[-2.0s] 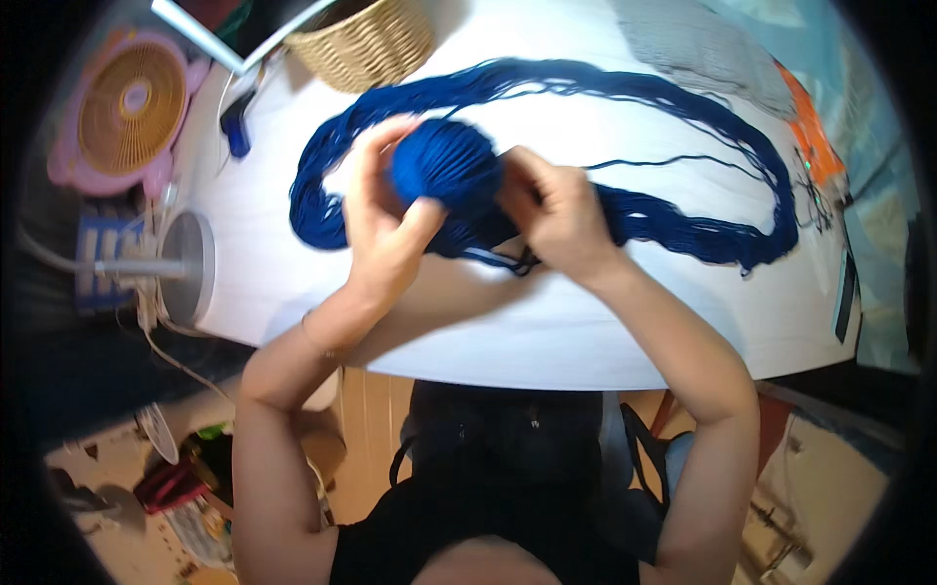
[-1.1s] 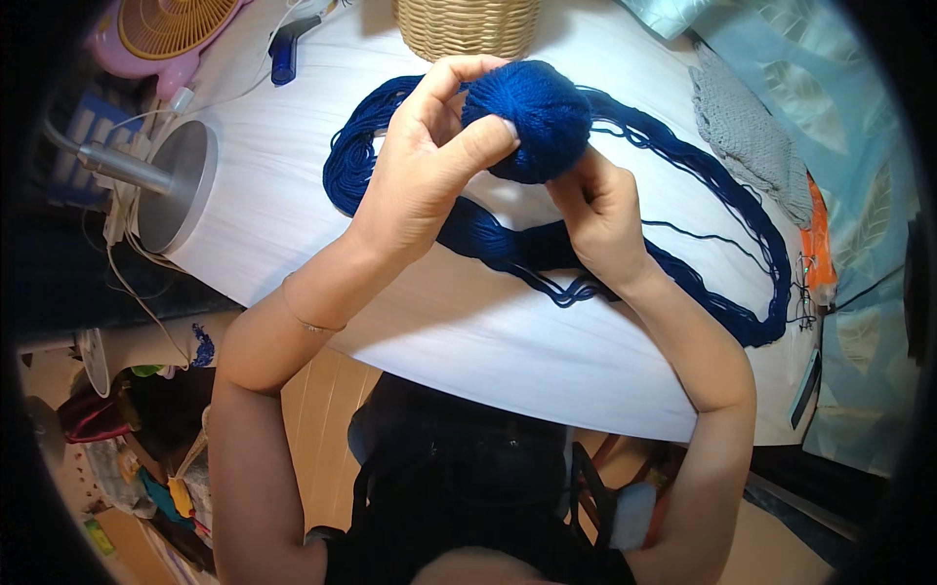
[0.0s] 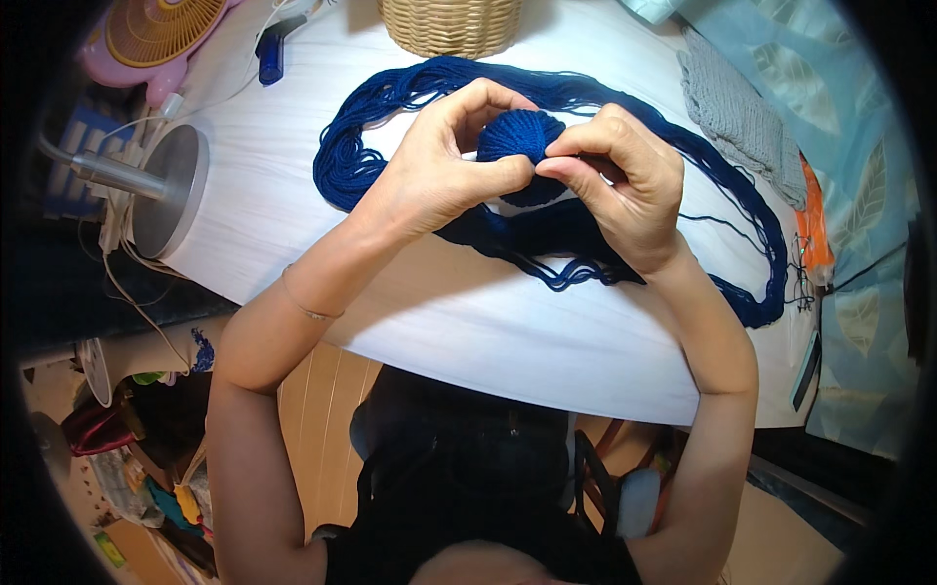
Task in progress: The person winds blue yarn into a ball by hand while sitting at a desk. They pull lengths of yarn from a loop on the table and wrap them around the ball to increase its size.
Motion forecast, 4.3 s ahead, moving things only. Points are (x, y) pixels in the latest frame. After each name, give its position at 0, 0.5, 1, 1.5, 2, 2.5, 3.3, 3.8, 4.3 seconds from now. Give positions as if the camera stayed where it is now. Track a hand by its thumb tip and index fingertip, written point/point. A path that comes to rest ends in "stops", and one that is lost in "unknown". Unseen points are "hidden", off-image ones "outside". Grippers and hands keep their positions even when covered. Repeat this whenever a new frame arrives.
blue yarn ball: (521, 154) (540, 172) (555, 178) (568, 189) (528, 112) (539, 145) (514, 107) (514, 128) (529, 162)
left hand: (521, 171)/(532, 119) (535, 189)/(553, 132) (540, 204)/(554, 105) (527, 211)/(588, 121) (522, 122)/(513, 68) (540, 168)/(530, 109) (503, 112)/(486, 69) (508, 138)/(508, 79) (522, 177)/(541, 121)
right hand: (542, 168)/(556, 152) (559, 141)/(564, 138) (588, 128)/(585, 131) (588, 126)/(578, 134) (561, 163)/(552, 102) (547, 191)/(545, 123) (559, 154)/(544, 141) (530, 187)/(541, 179) (548, 202)/(558, 185)

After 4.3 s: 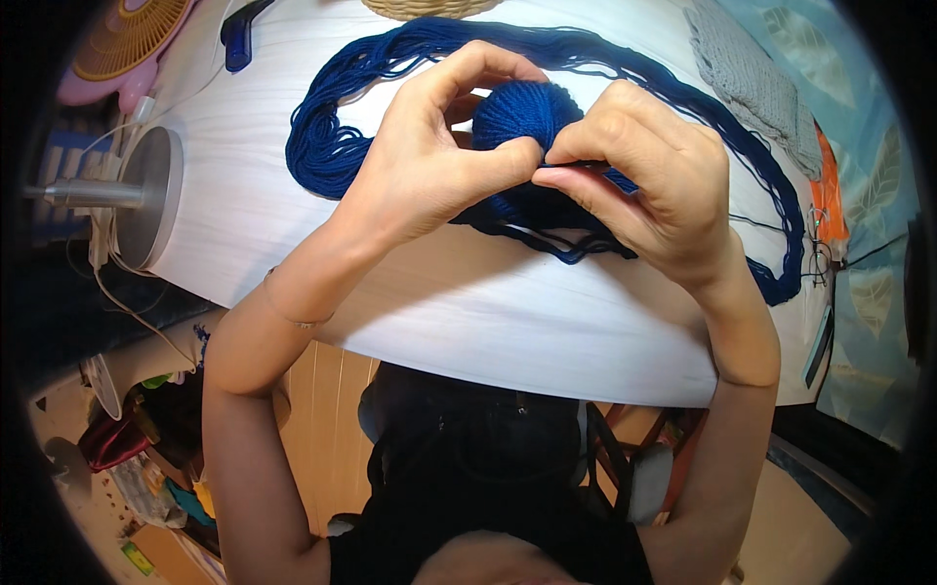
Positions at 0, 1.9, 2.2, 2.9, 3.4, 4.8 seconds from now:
blue yarn ball: (527, 129) (540, 148) (521, 184) (138, 285) (76, 287) hidden
left hand: (519, 146)/(538, 81) (481, 169)/(559, 91) (509, 179)/(555, 120) (117, 308)/(130, 204) (81, 313)/(87, 258) unknown
right hand: (552, 175)/(563, 155) (600, 124)/(597, 115) (816, 178)/(805, 172) (864, 304)/(859, 296) (887, 304)/(884, 292) (793, 222)/(785, 215)

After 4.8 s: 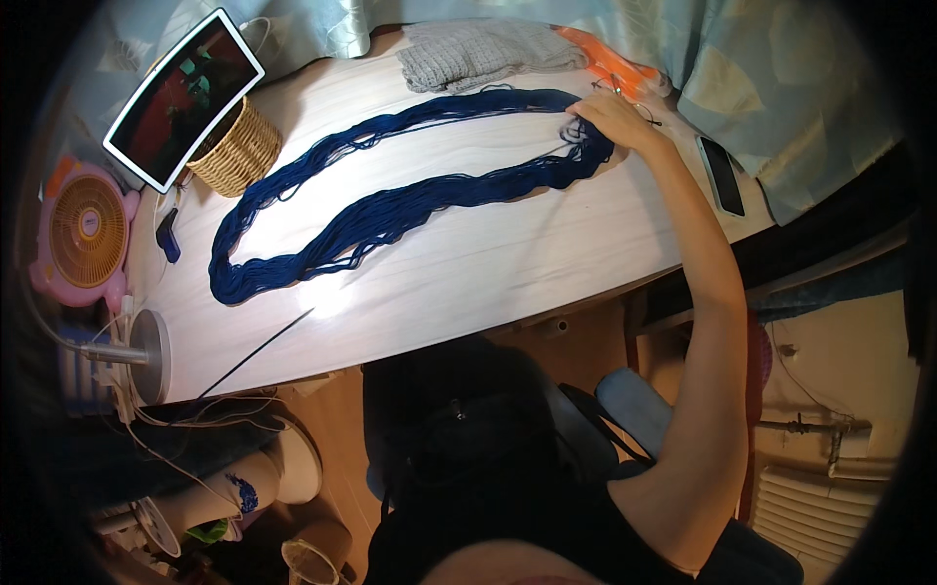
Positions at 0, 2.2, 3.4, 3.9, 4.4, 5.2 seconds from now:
blue yarn ball: hidden hidden (115, 168) (268, 333) (253, 331) (263, 331)
right hand: (576, 110)/(577, 114) (128, 39)/(117, 88) (391, 44)/(384, 51) (584, 284)/(586, 274) (611, 294)/(599, 286) (566, 258)/(580, 208)

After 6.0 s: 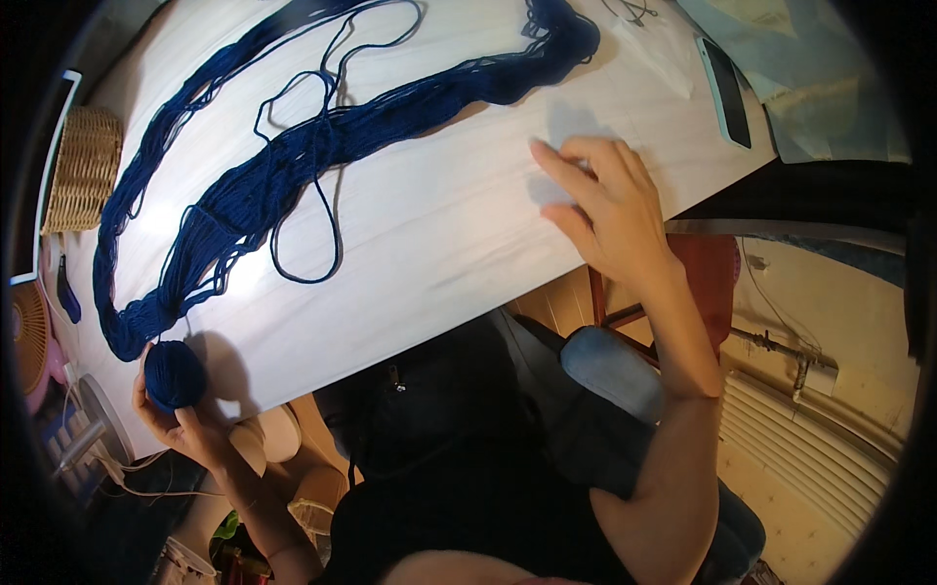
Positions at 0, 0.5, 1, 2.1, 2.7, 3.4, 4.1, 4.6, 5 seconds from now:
blue yarn ball: (174, 374) (147, 326) (155, 276) (155, 310) (155, 310) (155, 310) (149, 284) (129, 235) (108, 265)
left hand: (171, 386)/(144, 367) (158, 318)/(135, 288) (153, 268)/(136, 228) (237, 496)/(233, 497) (314, 566)/(319, 572) (242, 520)/(237, 513) (160, 295)/(140, 252) (143, 239)/(133, 179) (102, 298)/(82, 213)
right hand: (547, 206)/(547, 145) (579, 249)/(582, 245) (563, 241)/(568, 251) (214, 485)/(224, 494) (174, 399)/(154, 336) (245, 392)/(205, 361) (180, 293)/(119, 266) (153, 253)/(99, 207) (141, 322)/(120, 180)

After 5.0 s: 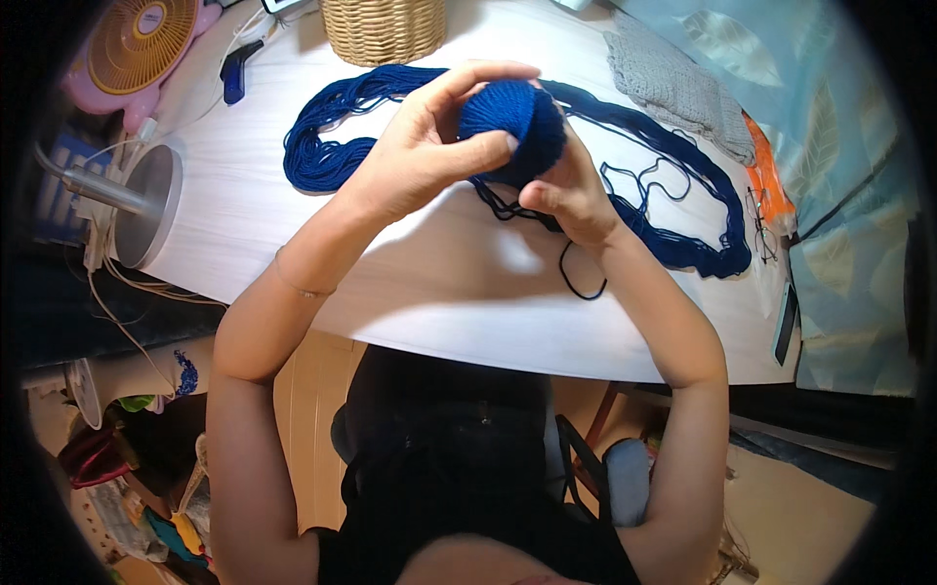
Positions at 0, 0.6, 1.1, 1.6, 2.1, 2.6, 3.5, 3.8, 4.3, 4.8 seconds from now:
blue yarn ball: (511, 132) (516, 152) (490, 166) (475, 141) (461, 131) (459, 140) (474, 174) (470, 171) (474, 183) (459, 132)
left hand: (514, 148)/(533, 78) (490, 186)/(533, 98) (465, 204)/(515, 106) (464, 166)/(465, 95) (452, 125)/(457, 94) (459, 154)/(470, 101) (468, 193)/(500, 147) (462, 185)/(493, 145) (476, 198)/(501, 155) (445, 112)/(465, 100)
right hand: (522, 204)/(514, 88) (549, 119)/(524, 134) (512, 142)/(510, 165) (506, 170)/(496, 157) (483, 184)/(481, 172) (475, 201)/(479, 194) (482, 205)/(491, 183) (483, 210)/(507, 192) (487, 204)/(512, 181) (493, 248)/(520, 259)

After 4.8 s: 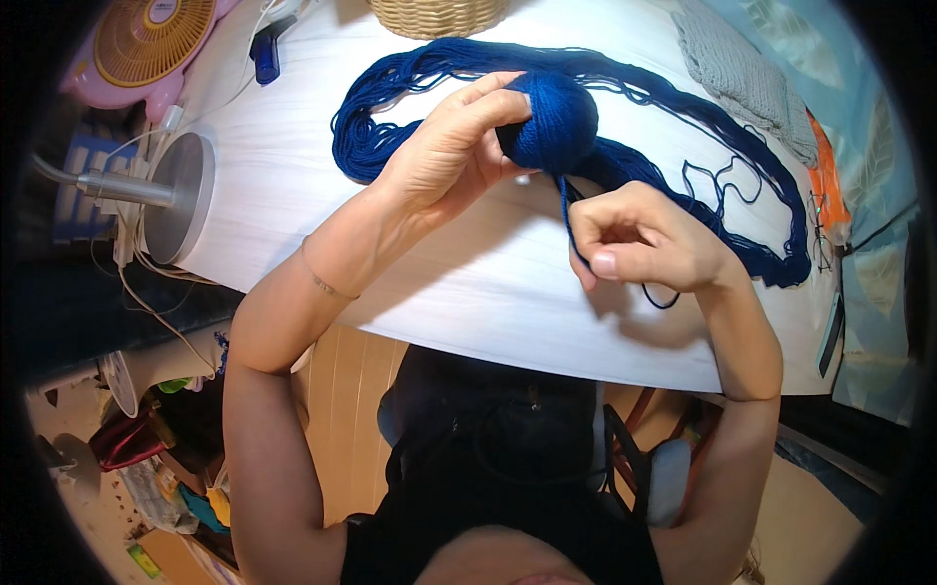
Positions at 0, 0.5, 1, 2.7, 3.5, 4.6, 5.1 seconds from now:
blue yarn ball: (548, 123) (540, 100) (542, 121) (592, 194) (564, 157) (543, 102) (517, 93)
left hand: (532, 99)/(549, 83) (512, 65)/(533, 59) (532, 112)/(534, 79) (562, 225)/(621, 159) (549, 173)/(564, 109) (528, 90)/(520, 60) (493, 78)/(515, 49)
right hand: (590, 266)/(611, 274) (573, 200)/(537, 174) (556, 205)/(558, 189) (612, 139)/(613, 142) (563, 214)/(576, 132) (589, 159)/(581, 123) (602, 165)/(601, 161)

